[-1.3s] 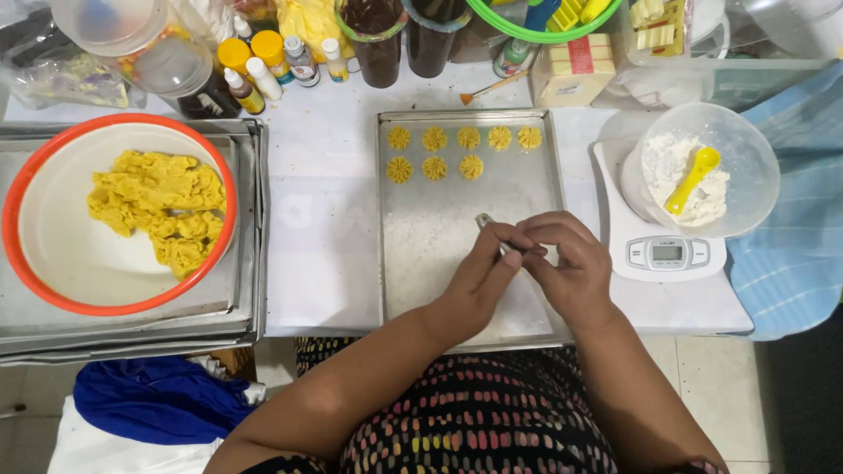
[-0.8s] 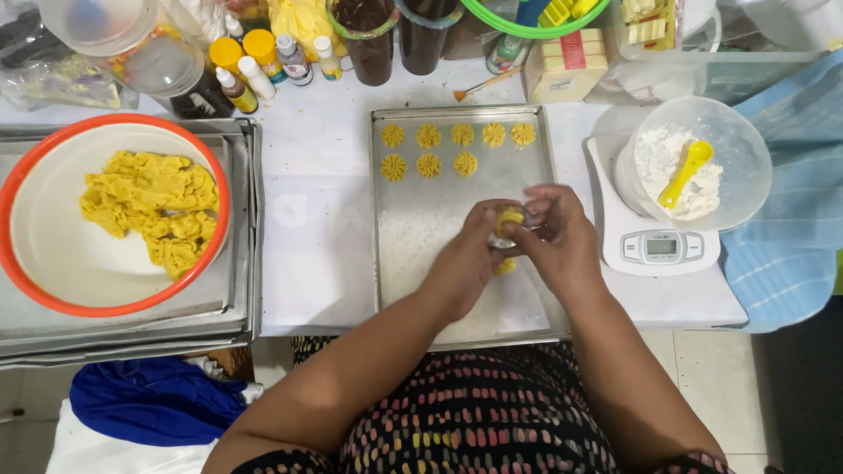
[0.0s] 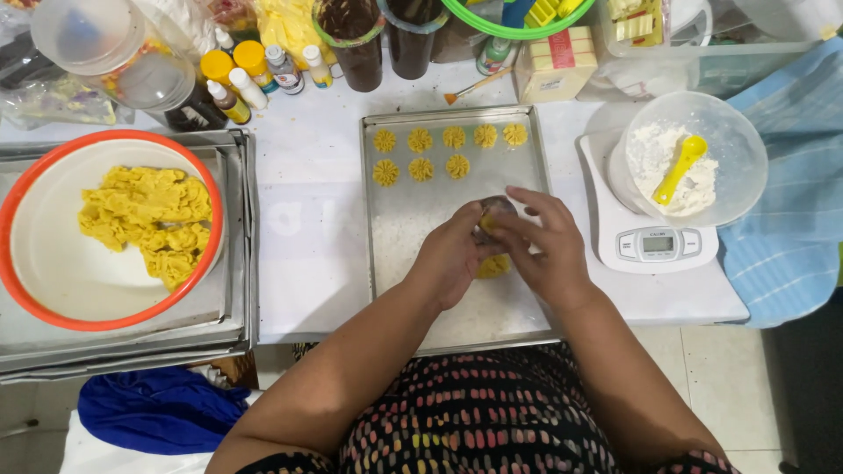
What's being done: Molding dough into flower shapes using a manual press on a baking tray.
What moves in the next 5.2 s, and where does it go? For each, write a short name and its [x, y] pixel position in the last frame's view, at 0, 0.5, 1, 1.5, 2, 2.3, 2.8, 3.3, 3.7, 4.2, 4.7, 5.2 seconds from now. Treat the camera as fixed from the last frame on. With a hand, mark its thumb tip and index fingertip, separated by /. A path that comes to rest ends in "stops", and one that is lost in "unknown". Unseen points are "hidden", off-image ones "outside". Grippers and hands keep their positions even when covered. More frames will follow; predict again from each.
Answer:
small metal cookie press nozzle: [493, 220] [496, 207] [505, 133] [498, 144] [499, 149] [500, 151] [498, 152] [497, 153] [496, 154] [495, 153] [497, 144] [485, 237]
left hand: [477, 203]/[498, 200] [492, 196]/[500, 187] [509, 130]/[515, 134] [494, 152]/[492, 153] [489, 143]/[489, 142] [485, 134]/[491, 141] [480, 135]/[487, 140] [479, 138]/[486, 141] [479, 136]/[487, 140] [480, 138]/[485, 142] [443, 123]/[458, 122] [462, 233]/[473, 206]
right hand: [500, 228]/[495, 216] [508, 205]/[510, 178] [504, 134]/[524, 121] [491, 153]/[511, 144] [506, 152]/[514, 155] [517, 146]/[512, 153] [514, 139]/[507, 150] [508, 142]/[505, 153] [506, 141]/[505, 149] [504, 144]/[507, 154] [505, 152]/[511, 144] [495, 237]/[486, 193]

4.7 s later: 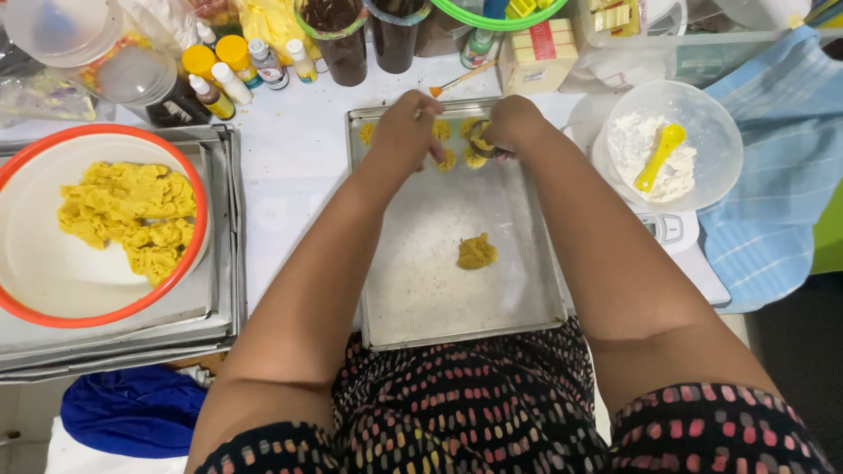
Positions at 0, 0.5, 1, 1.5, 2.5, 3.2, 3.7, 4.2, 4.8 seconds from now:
small metal cookie press nozzle: [482, 137] [471, 226] [466, 245] [436, 247] [444, 242] [433, 238] [446, 241] [458, 259] [460, 241]
small lump of yellow dough: [477, 252] [477, 252] [481, 251] hidden hidden [460, 258] stops
left hand: [428, 114]/[442, 113] [447, 220]/[459, 195] [465, 234]/[478, 237] [424, 220]/[455, 224] [417, 218]/[451, 221] [406, 213]/[442, 219] [423, 212]/[451, 217] [481, 281]/[492, 264] [431, 225]/[456, 227]
right hand: [490, 144]/[497, 137] [482, 227]/[471, 183] [470, 256]/[470, 200] [445, 259]/[431, 239] [459, 264]/[451, 236] [448, 274]/[436, 237] [453, 264]/[451, 233] [476, 255]/[479, 266] [466, 254]/[467, 214]

